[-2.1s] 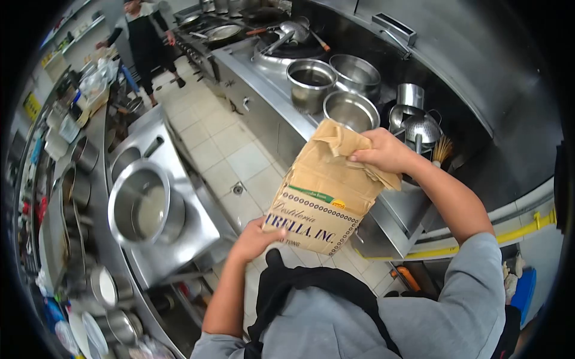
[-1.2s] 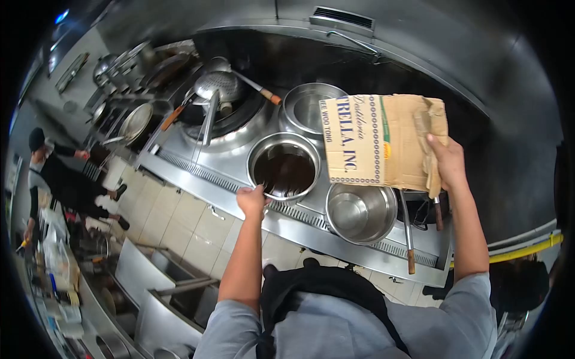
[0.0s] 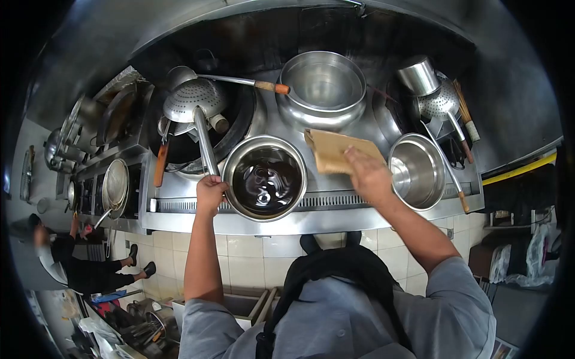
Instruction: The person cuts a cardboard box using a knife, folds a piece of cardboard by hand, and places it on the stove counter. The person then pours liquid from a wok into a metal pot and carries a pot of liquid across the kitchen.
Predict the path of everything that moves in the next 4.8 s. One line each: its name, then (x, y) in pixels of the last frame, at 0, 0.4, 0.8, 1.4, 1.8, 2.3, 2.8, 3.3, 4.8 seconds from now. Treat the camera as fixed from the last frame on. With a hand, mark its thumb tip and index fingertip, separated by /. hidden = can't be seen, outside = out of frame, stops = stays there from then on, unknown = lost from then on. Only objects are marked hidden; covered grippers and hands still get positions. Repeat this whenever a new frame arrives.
folded brown printed cardboard: (343, 153) (337, 170) (336, 172) (335, 169) (333, 171) (333, 171) (334, 173) (332, 173) (332, 198)
shiny steel pot: (414, 171) (414, 171) (414, 171) (414, 171) (414, 171) (414, 171) (414, 171) (414, 171) (353, 159)
left hand: (227, 183)/(222, 181) (322, 219)/(315, 208) (322, 188)/(317, 190) (324, 194)/(315, 191) (329, 185)/(314, 174) (338, 171)/(330, 153) (337, 177)/(329, 160) (338, 175)/(332, 159) (249, 233)/(252, 235)
right hand: (354, 167)/(350, 152) (342, 200)/(332, 187) (341, 206)/(332, 190) (341, 186)/(364, 163) (343, 185)/(365, 181) (333, 153)/(338, 138) (335, 159)/(339, 143) (340, 173)/(341, 155) (383, 161)/(384, 162)

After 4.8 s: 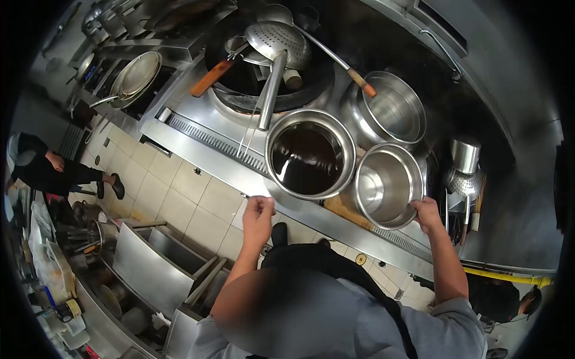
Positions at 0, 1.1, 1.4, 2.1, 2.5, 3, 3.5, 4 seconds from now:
steel pot of dark oil: (310, 154) (322, 241) (294, 313) (275, 310) (266, 320) stops
left hand: (270, 198)/(269, 202) (305, 309)/(298, 315) (299, 346)/(298, 347) (275, 324)/(280, 322) (274, 329)/(281, 335) (270, 314)/(273, 314) (144, 237)/(150, 232) (107, 158)/(111, 161)
right hand: (411, 203)/(410, 204) (367, 174)/(360, 176) (303, 275)/(299, 268) (278, 296)/(277, 294) (271, 308)/(271, 305) (272, 305)/(269, 302) (209, 220)/(212, 216) (208, 20)/(210, 22)

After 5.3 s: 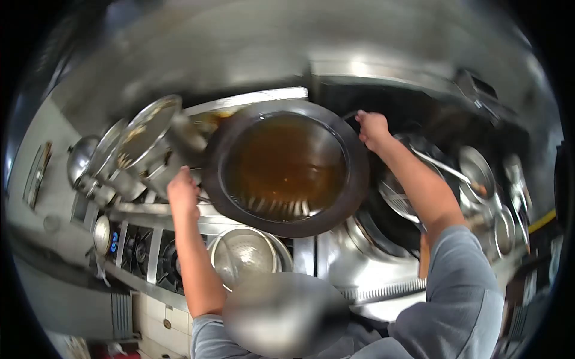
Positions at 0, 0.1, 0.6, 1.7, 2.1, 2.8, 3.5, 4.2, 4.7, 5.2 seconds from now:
large black two-handled wok: (285, 168) (322, 176) (500, 252) (520, 281) (522, 278) (526, 276) (530, 272) (538, 261) (521, 268) (420, 219)
left hand: (184, 165)/(188, 179) (199, 162)/(201, 180) (452, 214)/(449, 234) (509, 254)/(506, 266) (508, 253)/(506, 264) (509, 254)/(507, 264) (511, 249)/(510, 258) (510, 249)/(509, 256) (504, 238)/(499, 248) (328, 172)/(329, 184)
right hand: (358, 112)/(357, 118) (396, 119)/(393, 124) (537, 215)/(534, 219) (540, 270)/(538, 273) (540, 265)/(538, 269) (545, 263)/(542, 268) (546, 255)/(544, 260) unknown

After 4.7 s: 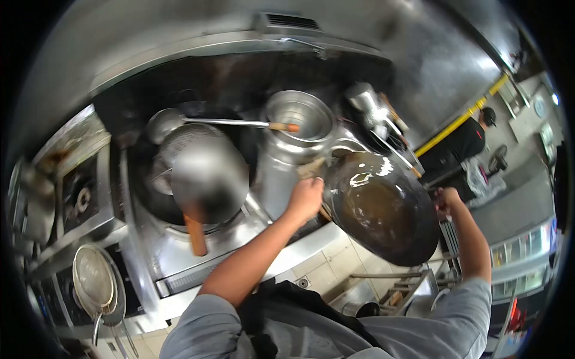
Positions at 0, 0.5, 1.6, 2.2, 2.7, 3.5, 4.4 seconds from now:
large black two-handled wok: (381, 207) (177, 161) (77, 178) hidden hidden hidden (76, 178)
left hand: (321, 178)/(321, 192) (53, 191)/(63, 197) (53, 224)/(52, 227) (346, 181)/(333, 157) (439, 200)/(438, 198) (445, 250)/(440, 250) (450, 310)/(449, 315)
right hand: (438, 190)/(437, 191) (215, 81)/(214, 94) (150, 208)/(151, 195) (458, 293)/(444, 275) (440, 212)/(420, 210) (459, 295)/(454, 300) (432, 313)/(424, 317)

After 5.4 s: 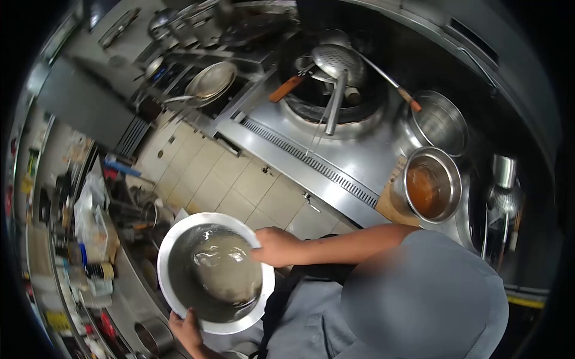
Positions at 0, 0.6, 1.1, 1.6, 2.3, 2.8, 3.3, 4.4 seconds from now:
large wide-rimmed aluminum pot: (217, 272) (320, 196) (333, 183) (327, 171) (338, 170) (340, 163) (306, 196) (495, 334)
left hand: (190, 311)/(186, 303) (269, 193)/(266, 197) (296, 152)/(293, 157) (301, 126)/(300, 129) (330, 112)/(330, 115) (338, 108)/(336, 115) (290, 164)/(283, 168) (503, 337)/(502, 334)
right hand: (254, 251)/(259, 244) (369, 189)/(362, 201) (379, 181)/(381, 189) (372, 167)/(376, 173) (378, 173)/(376, 182) (418, 239)/(419, 249) (482, 279)/(481, 285) (487, 343)/(481, 343)

